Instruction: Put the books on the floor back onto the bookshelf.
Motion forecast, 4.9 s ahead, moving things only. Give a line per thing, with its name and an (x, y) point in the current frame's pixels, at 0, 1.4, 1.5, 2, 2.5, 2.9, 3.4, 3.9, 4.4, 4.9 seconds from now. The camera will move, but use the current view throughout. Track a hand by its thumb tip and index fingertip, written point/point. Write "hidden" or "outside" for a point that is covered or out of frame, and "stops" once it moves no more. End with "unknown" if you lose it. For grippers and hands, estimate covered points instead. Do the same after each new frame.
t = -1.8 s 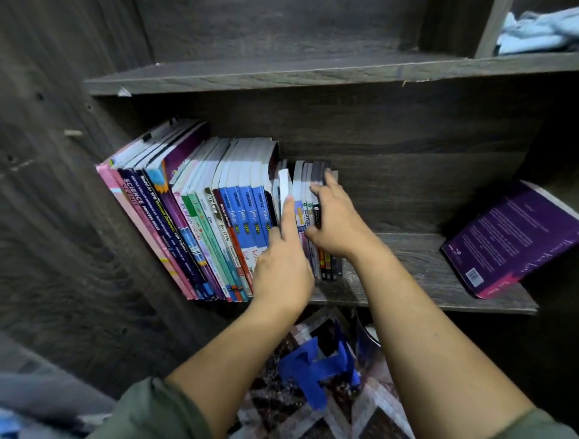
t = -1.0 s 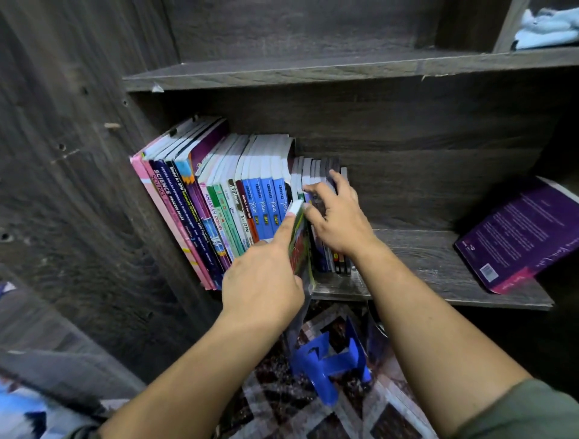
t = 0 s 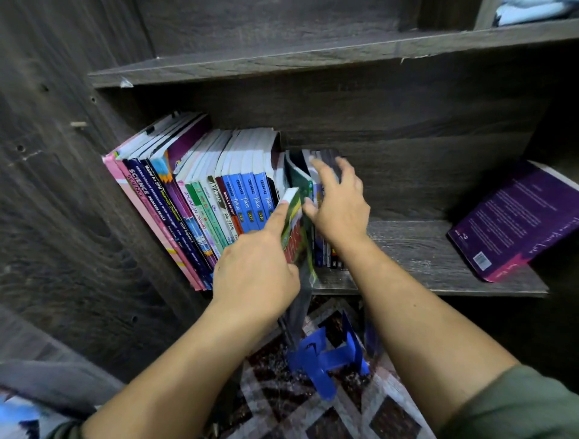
purple paperback: (513, 222) (513, 222) (513, 222) (513, 222) (513, 222) (513, 222) (513, 222) (513, 222) (495, 222) (520, 213)
small green-covered book: (296, 234) (292, 211) stops
bunch of small red, yellow and black books: (330, 249) (337, 220) (330, 219) (327, 215) (325, 215) (328, 216) (328, 216) (331, 220) stops
bunch of small colourful books: (306, 181) (312, 218) (306, 217) (301, 214) (301, 215) (304, 215) (305, 216) stops
left hand: (290, 255)/(281, 185) (294, 227)/(253, 160) (291, 225)/(245, 158) (290, 220)/(251, 163) (286, 222)/(250, 165) (286, 221)/(251, 165) (287, 219)/(251, 163) (289, 212)/(265, 159) (290, 218)/(262, 166) (287, 220)/(262, 165)
right hand: (308, 200)/(315, 161) (314, 265)/(345, 221) (312, 261)/(344, 216) (303, 250)/(337, 202) (308, 232)/(338, 182) (317, 233)/(338, 189) (319, 236)/(339, 193) (413, 202)/(429, 175) (518, 205)/(549, 180) (529, 195)/(543, 176)

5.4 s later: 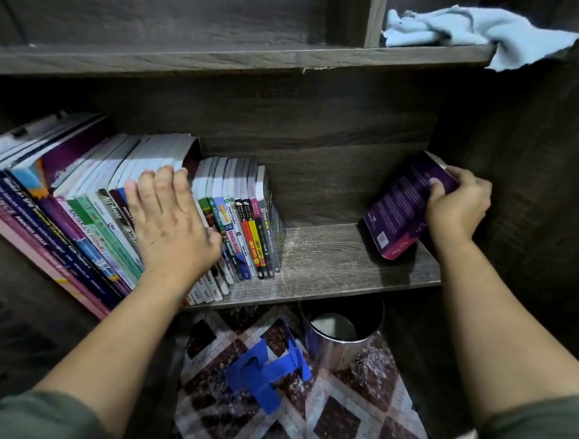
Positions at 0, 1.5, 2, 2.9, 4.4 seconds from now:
purple paperback: (406, 206) (406, 220) stops
bunch of small red, yellow and black books: (256, 230) (257, 212) (329, 213) (408, 232) (408, 232)
bunch of small colourful books: (231, 230) (231, 230) (231, 230) (231, 230) (349, 216)
left hand: (212, 231)/(173, 173) (213, 230)/(175, 170) (214, 228)/(175, 170) (199, 230)/(175, 177) (199, 247)/(169, 178)
right hand: (439, 178)/(453, 167) (252, 220)/(248, 176) (344, 205)/(351, 172) (260, 221)/(253, 175) (361, 200)/(378, 176)

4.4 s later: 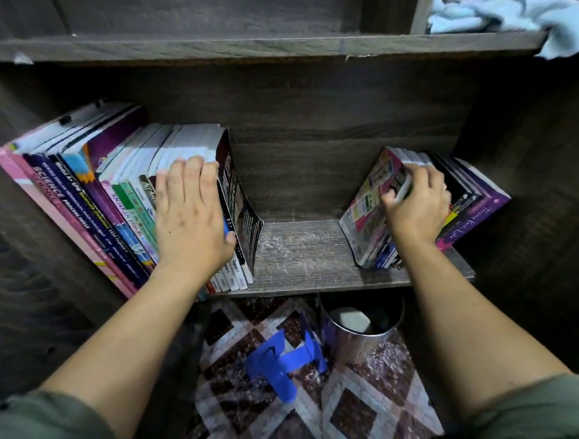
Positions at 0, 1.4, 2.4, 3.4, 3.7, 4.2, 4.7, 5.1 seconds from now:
bunch of small colourful books: (378, 208) (417, 231) stops
bunch of blue Fokus books: (197, 152) (202, 202) (348, 197) (364, 204) (380, 200) (401, 196) stops
bunch of olive and red-spined workbooks: (153, 186) (153, 186) (153, 186) (153, 186) (153, 186) (153, 186) (182, 216) (215, 201)
white and teal PBD workbook: (147, 192) (147, 192) (147, 192) (147, 192) (147, 192) (147, 192) (151, 218) (187, 208)
left hand: (229, 235)/(204, 166) (148, 201)/(130, 166) (189, 213)/(149, 167) (189, 220)/(151, 170) (190, 220)/(152, 169) (116, 204)/(86, 155) (85, 207)/(59, 145) (137, 191)/(66, 148)
right hand: (390, 192)/(408, 168) (181, 195)/(191, 165) (352, 183)/(404, 151) (368, 209)/(409, 162) (336, 235)/(346, 208) (244, 224)/(238, 177) (149, 209)/(143, 169) (198, 196)/(195, 161)

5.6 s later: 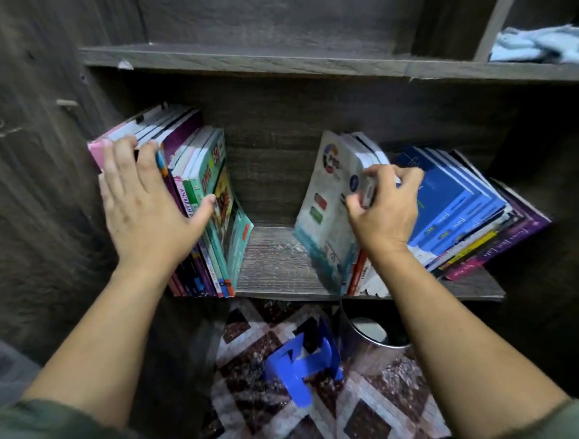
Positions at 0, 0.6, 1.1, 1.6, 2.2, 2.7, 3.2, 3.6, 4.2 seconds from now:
bunch of olive and red-spined workbooks: (364, 217) (383, 222) (416, 229) (406, 206) stops
white and teal PBD workbook: (327, 213) (356, 217) (370, 220) (287, 256) (287, 256) (287, 256) (301, 250) (348, 237) (390, 272)
bunch of green and lilac workbooks: (213, 222) (213, 222) (213, 222) (213, 222) (213, 222) (243, 205) (245, 201) (331, 211) (383, 245)
bunch of dark science books: (167, 181) (167, 181) (167, 181) (167, 181) (163, 199) (212, 197) (214, 192) (312, 200) (378, 221)
large pink book: (100, 154) (100, 154) (100, 154) (100, 154) (139, 187) (186, 188) (185, 185) (285, 193) (336, 202)
left hand: (207, 194)/(145, 143) (206, 194)/(146, 145) (183, 183)/(146, 143) (134, 200)/(111, 142) (188, 206)/(131, 158) (251, 237)/(182, 209) (253, 231)/(184, 210) (334, 245)/(270, 213) (382, 300)/(320, 213)
right hand: (353, 194)/(366, 175) (381, 205)/(388, 191) (338, 217)/(347, 192) (194, 210)/(170, 159) (216, 207)/(197, 166) (260, 198)/(233, 165) (342, 256)/(330, 236) (368, 202)/(353, 182) (387, 241)/(411, 163)

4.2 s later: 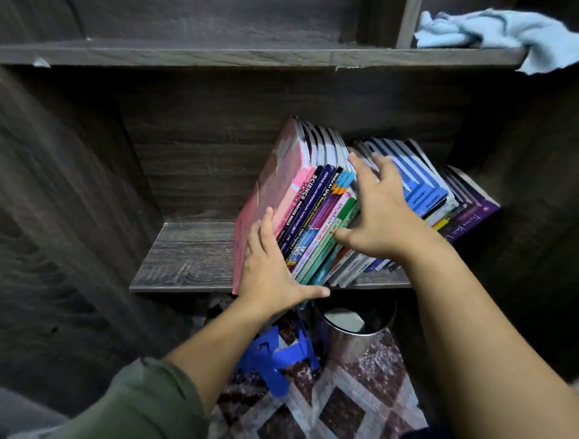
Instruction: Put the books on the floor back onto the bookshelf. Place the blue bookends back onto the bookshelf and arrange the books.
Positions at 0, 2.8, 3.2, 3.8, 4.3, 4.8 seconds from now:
bunch of green and lilac workbooks: (327, 235) (298, 273) stops
bunch of dark science books: (309, 213) (281, 227) stops
large pink book: (270, 195) (269, 209) stops
blue metal bookend: (261, 359) hidden (242, 368) (186, 325) (163, 239) (166, 242)

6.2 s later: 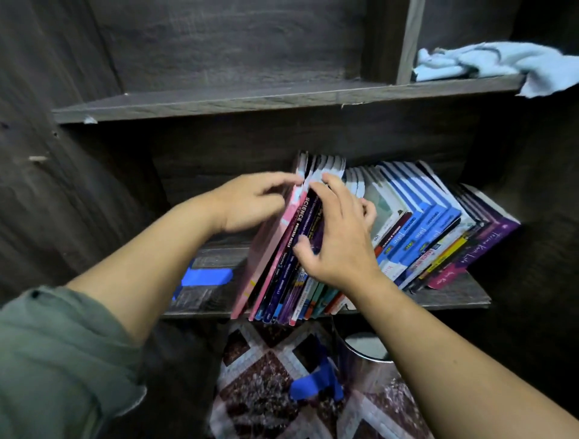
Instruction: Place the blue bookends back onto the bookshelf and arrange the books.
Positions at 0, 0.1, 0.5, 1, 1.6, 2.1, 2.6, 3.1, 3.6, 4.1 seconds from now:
dark teal book: hidden hidden hidden hidden hidden (278, 256) (278, 256) (278, 256) (278, 256) (206, 274)
bunch of dark science books: (291, 253) (291, 253) (291, 253) (291, 253) (291, 253) (271, 250) (229, 215) (192, 212) (161, 235) (160, 239)
large pink book: (270, 240) (274, 241) (288, 234) (183, 230) (157, 229) (150, 232) (144, 229) (136, 233) (120, 244) (116, 244)
left hand: (287, 204)/(304, 180) (306, 254)/(309, 194) (315, 220)/(309, 191) (154, 187)/(144, 185) (88, 208)/(56, 178) (122, 214)/(106, 178) (113, 216)/(86, 182) (110, 204)/(105, 185) (169, 224)/(106, 187) (155, 216)/(89, 185)
right hand: (299, 237)/(311, 184) (323, 238)/(332, 183) (335, 223)/(334, 194) (305, 222)/(334, 190) (327, 221)/(336, 176) (265, 208)/(289, 180) (206, 243)/(253, 190) (172, 245)/(197, 226) (175, 311)/(193, 248) (266, 272)/(285, 232)

